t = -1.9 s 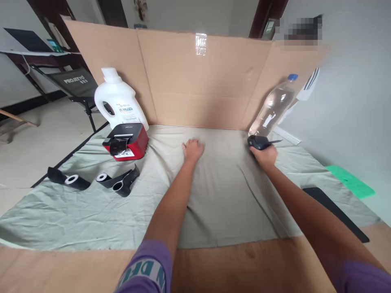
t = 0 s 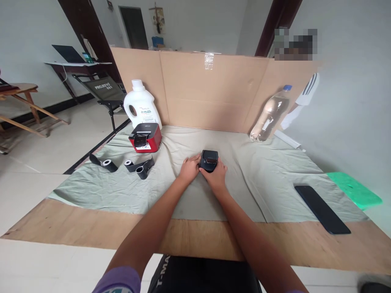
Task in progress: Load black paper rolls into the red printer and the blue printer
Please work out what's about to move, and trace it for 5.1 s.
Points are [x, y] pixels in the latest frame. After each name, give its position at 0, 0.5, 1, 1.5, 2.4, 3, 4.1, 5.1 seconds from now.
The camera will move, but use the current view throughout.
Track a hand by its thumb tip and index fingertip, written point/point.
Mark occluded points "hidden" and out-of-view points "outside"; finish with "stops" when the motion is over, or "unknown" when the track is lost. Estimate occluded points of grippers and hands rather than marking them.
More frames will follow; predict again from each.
left hand: [196, 165]/[204, 157] [196, 164]/[203, 157] [196, 162]/[197, 151] [196, 163]/[202, 158] [196, 164]/[200, 161] [195, 162]/[200, 155] [210, 155]/[213, 155] [209, 158]/[213, 155]

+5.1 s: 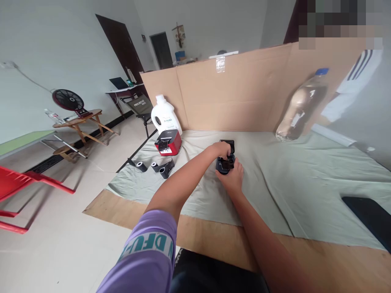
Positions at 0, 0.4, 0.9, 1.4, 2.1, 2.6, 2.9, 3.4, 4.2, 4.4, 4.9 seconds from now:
black paper roll: [141, 167] [141, 167] [141, 167] [141, 167] [138, 165] [154, 150] [207, 154] [203, 158] [224, 157] stops
black paper roll: [227, 156] [226, 156] [148, 156] [144, 170] [147, 172] stops
left hand: [224, 160]/[229, 158] [225, 158]/[228, 155] [153, 157]/[147, 159] [151, 169]/[143, 172] [142, 168]/[140, 162] [151, 151]/[149, 147] [205, 155]/[201, 151] [203, 161]/[199, 154] [219, 172]/[212, 162] [222, 175]/[217, 164] [223, 176]/[219, 165]
right hand: [218, 169]/[235, 158] [217, 169]/[235, 158] [217, 169]/[234, 158] [217, 169]/[233, 158] [217, 169]/[233, 158] [218, 164]/[225, 153] [211, 145]/[208, 147] [207, 153]/[203, 155] [230, 150]/[227, 152] stops

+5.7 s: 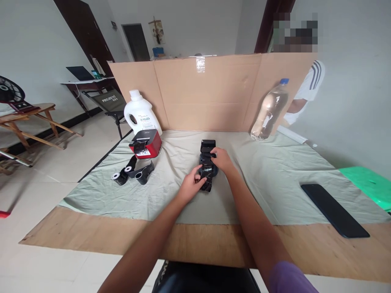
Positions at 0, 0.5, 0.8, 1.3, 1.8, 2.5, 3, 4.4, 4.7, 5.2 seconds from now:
small dark blue printer: [209, 162] [209, 161] [208, 163] [203, 165] [208, 164] [278, 142] [278, 147] [268, 148] stops
red printer with black lid: [146, 144] [146, 144] [146, 144] [146, 144] [146, 144] [146, 144] [146, 144] [157, 138] [202, 151] [206, 160]
left hand: [206, 179]/[202, 166] [209, 180]/[208, 174] [211, 183]/[210, 183] [209, 183]/[211, 183] [197, 166]/[194, 160] [263, 143]/[256, 138] [263, 145]/[260, 142] [143, 137]/[146, 136] [191, 156]/[189, 148] [196, 163]/[195, 154]
right hand: [213, 159]/[209, 155] [212, 152]/[214, 144] [212, 152]/[211, 148] [209, 160]/[211, 154] [209, 158]/[213, 161] [278, 137]/[269, 142] [286, 142]/[283, 143] [161, 148]/[167, 133] [205, 164]/[213, 146] [210, 173]/[217, 156]

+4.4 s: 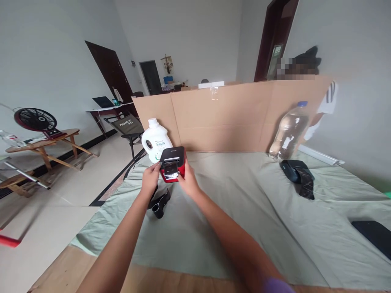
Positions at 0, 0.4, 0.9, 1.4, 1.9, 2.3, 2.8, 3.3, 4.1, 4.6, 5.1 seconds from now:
red printer with black lid: [173, 164] [223, 178] [228, 189] stops
left hand: [160, 164]/[163, 162] [213, 187]/[209, 176] [219, 195]/[216, 183] [220, 197]/[215, 184] [219, 198]/[215, 185] [218, 198]/[218, 191] [211, 190]/[217, 194] [213, 195]/[216, 188] [213, 194]/[213, 183] stops
right hand: [178, 174]/[184, 158] [229, 196]/[236, 175] [235, 205]/[241, 185] [234, 206]/[241, 186] [233, 207]/[245, 184] [234, 207]/[244, 185] [235, 208]/[244, 185] [236, 208]/[244, 184] [249, 199]/[244, 182] [240, 181]/[234, 178] [225, 184]/[222, 184]

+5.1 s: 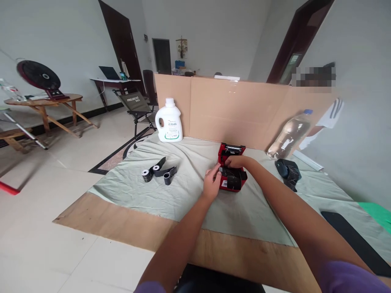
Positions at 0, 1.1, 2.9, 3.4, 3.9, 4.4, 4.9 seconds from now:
red printer with black lid: [232, 172] hidden [232, 164] [232, 171] stops
black paper roll: [158, 170] [158, 170] [209, 163] [229, 158] [228, 164] stops
black paper roll: [231, 168] [177, 146] [176, 151] stops
right hand: [228, 167]/[226, 167] [182, 146]/[183, 141] [209, 161]/[208, 160] [231, 156]/[226, 151] [233, 165]/[226, 159] stops

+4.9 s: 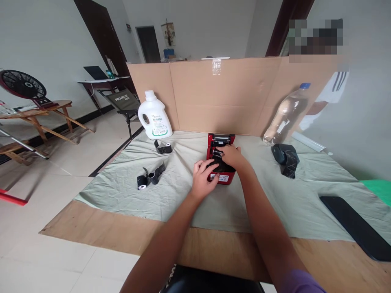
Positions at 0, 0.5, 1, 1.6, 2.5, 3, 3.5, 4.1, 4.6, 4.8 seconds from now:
black paper roll: [164, 148] [164, 148] [164, 148] [164, 148] [128, 174] [131, 176] [130, 176] [133, 175] stops
left hand: [217, 173]/[219, 165] [218, 173]/[219, 166] [220, 174]/[224, 169] [205, 161]/[203, 152] [134, 169]/[136, 164] [145, 192]/[143, 176] [139, 176]/[137, 188] [201, 160]/[197, 155] [209, 160]/[209, 157] [209, 161]/[209, 156]
right hand: [223, 154]/[216, 149] [221, 155]/[217, 155] [231, 138]/[234, 138] [232, 157]/[230, 147] [233, 158]/[230, 149] stops

